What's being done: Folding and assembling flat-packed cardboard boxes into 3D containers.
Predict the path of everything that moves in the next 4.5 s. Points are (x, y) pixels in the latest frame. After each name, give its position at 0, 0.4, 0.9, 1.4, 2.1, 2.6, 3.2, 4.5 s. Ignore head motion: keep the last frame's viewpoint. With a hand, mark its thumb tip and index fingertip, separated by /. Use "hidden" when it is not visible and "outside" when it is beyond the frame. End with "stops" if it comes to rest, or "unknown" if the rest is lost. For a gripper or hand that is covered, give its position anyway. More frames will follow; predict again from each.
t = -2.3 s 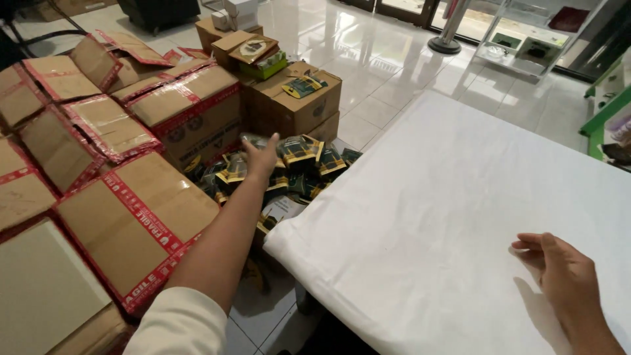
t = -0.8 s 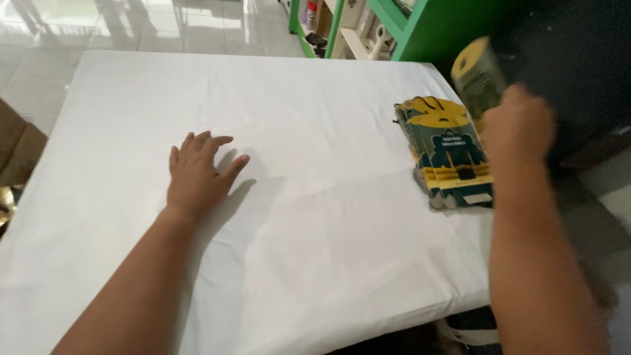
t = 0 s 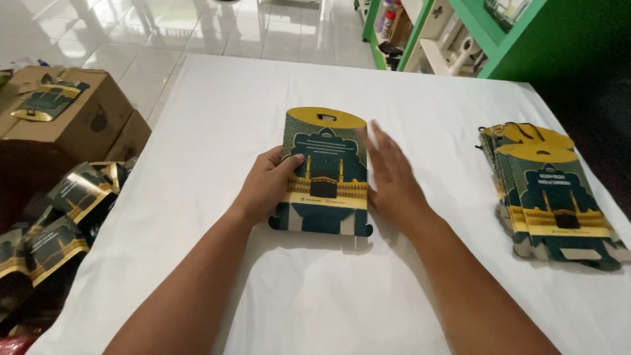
green and yellow gift box with cord handle: (324, 173) (369, 135) (338, 152) (346, 160) (342, 155) (342, 157) (343, 165) (347, 158)
left hand: (310, 152)/(317, 160) (269, 146)/(276, 108) (318, 156)/(314, 142) (350, 196)/(322, 122) (351, 188)/(327, 146) (325, 173)/(327, 143) (317, 170)/(319, 159) (349, 183)/(342, 145)
right hand: (362, 182)/(358, 125) (374, 162)/(383, 154) (350, 168)/(350, 157) (333, 201)/(335, 153) (361, 167)/(371, 133) (360, 172)/(368, 145) (367, 173)/(356, 162) (359, 190)/(372, 157)

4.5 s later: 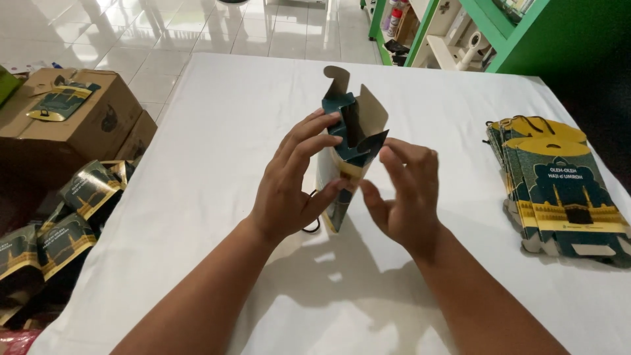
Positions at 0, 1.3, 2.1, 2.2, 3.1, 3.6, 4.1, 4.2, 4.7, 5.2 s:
green and yellow gift box with cord handle: (349, 153) (351, 151) (345, 151) (351, 153) (342, 143) (342, 144) (341, 141) (340, 142) (336, 143) (356, 150)
left hand: (351, 178)/(344, 139) (332, 177)/(340, 168) (347, 175)/(327, 147) (359, 187)/(347, 157) (353, 186)/(358, 159) (357, 192)/(350, 165) (352, 192)/(353, 180) (350, 190)/(349, 179) (349, 178)/(324, 151) (325, 161)/(329, 145)
right hand: (362, 186)/(374, 151) (360, 175)/(362, 162) (376, 148)/(380, 119) (374, 151)/(375, 122) (370, 176)/(361, 164) (368, 172)/(374, 164) (372, 180)/(344, 168) (364, 180)/(350, 164) (367, 220)/(343, 156) (353, 161)/(367, 151)

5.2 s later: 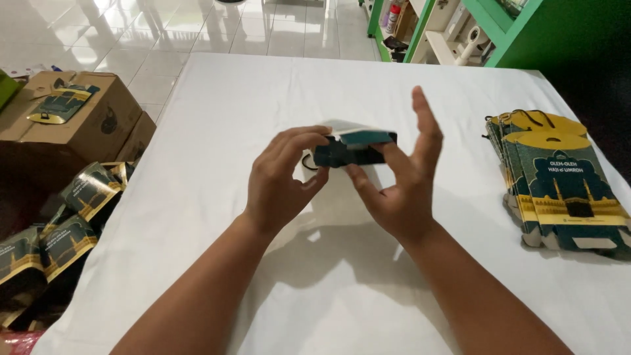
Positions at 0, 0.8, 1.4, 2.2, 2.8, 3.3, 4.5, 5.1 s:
green and yellow gift box with cord handle: (353, 147) (358, 154) (357, 153) (338, 155) (331, 150) (337, 136) (356, 163) (334, 151)
left hand: (323, 159)/(326, 143) (337, 177)/(330, 158) (339, 175)/(330, 156) (343, 168)/(345, 146) (333, 161)/(328, 156) (311, 152)/(312, 119) (359, 219)/(363, 158) (342, 194)/(328, 151)
right hand: (351, 158)/(364, 147) (356, 162)/(366, 170) (355, 165)/(362, 165) (358, 163)/(351, 141) (354, 168)/(348, 143) (363, 153)/(367, 127) (378, 157)/(368, 123) (351, 174)/(357, 126)

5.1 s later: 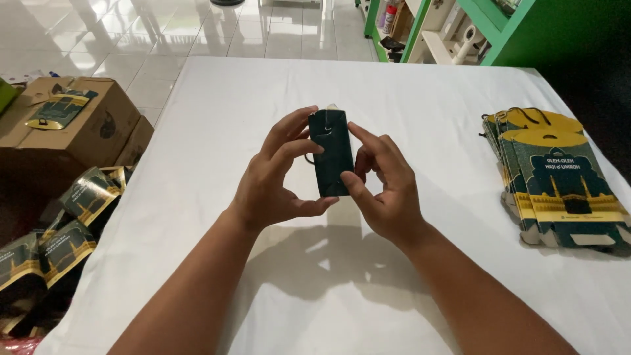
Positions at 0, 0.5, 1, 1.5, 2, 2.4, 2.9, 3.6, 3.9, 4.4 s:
green and yellow gift box with cord handle: (331, 153) (340, 158) (333, 158) (326, 155) (330, 152) (342, 136) (336, 142) (344, 117) (338, 101) (334, 151)
left hand: (340, 195)/(324, 153) (345, 205)/(339, 177) (348, 206)/(343, 176) (348, 210)/(347, 181) (351, 186)/(337, 159) (330, 165)/(314, 132) (333, 178)/(320, 140) (313, 150)/(302, 111) (325, 163)/(298, 135) (348, 194)/(313, 115)
right hand: (348, 176)/(354, 128) (350, 171)/(361, 145) (357, 163)/(356, 148) (359, 161)/(379, 125) (330, 184)/(365, 126) (356, 166)/(383, 121) (358, 178)/(361, 140) (353, 194)/(379, 154) (351, 158)/(370, 145) (343, 197)/(358, 126)

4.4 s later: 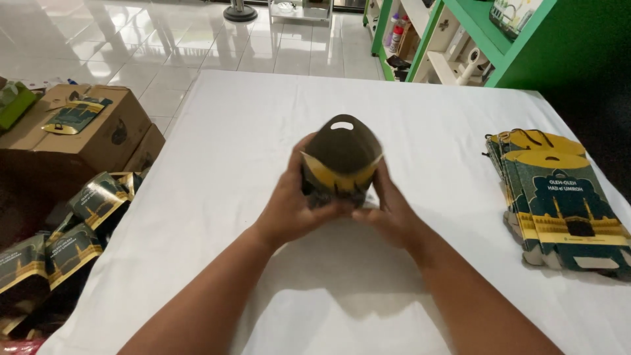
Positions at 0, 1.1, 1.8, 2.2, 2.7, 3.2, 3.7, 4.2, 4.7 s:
green and yellow gift box with cord handle: (341, 165) (345, 171) (343, 166) (341, 173) (343, 175) (342, 174) (338, 176) (348, 179) (348, 174)
left hand: (354, 207)/(322, 129) (355, 212)/(325, 129) (360, 210)/(317, 128) (340, 186)/(334, 150) (323, 172)/(313, 152) (321, 170)/(310, 148) (345, 182)/(336, 149) (341, 187)/(333, 155) (320, 162)/(338, 155)
right hand: (348, 209)/(365, 141) (420, 169)/(435, 178) (376, 173)/(377, 148) (369, 175)/(369, 146) (371, 172)/(375, 150) (370, 170)/(377, 145) (353, 200)/(351, 164) (371, 174)/(374, 140) (388, 164)/(358, 157)

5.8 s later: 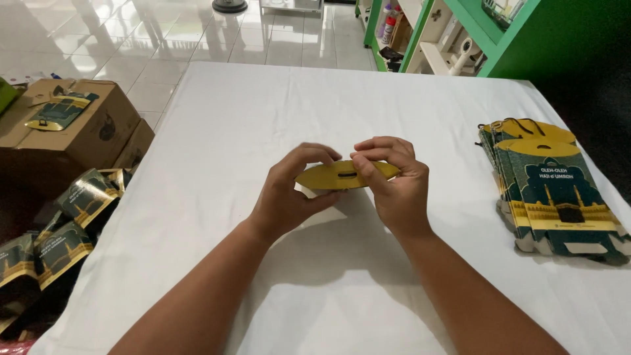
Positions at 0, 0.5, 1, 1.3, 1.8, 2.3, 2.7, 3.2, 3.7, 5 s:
green and yellow gift box with cord handle: (346, 177) (339, 175) (340, 176) (340, 177) (342, 178) (344, 160) (336, 143) (323, 131) (16, 176) hidden
left hand: (340, 192)/(331, 161) (339, 192)/(330, 163) (340, 195)/(336, 161) (340, 195)/(337, 162) (341, 196)/(337, 163) (329, 175)/(315, 141) (315, 155)/(313, 140) (333, 160)/(314, 143) outside/(9, 198) (270, 155)/(256, 140)
right hand: (356, 160)/(355, 159) (349, 171)/(350, 171) (352, 170)/(349, 170) (349, 171)/(348, 158) (359, 174)/(357, 176) (382, 172)/(419, 114) (349, 178)/(350, 154) (327, 185)/(332, 162) (334, 182)/(329, 192) unknown

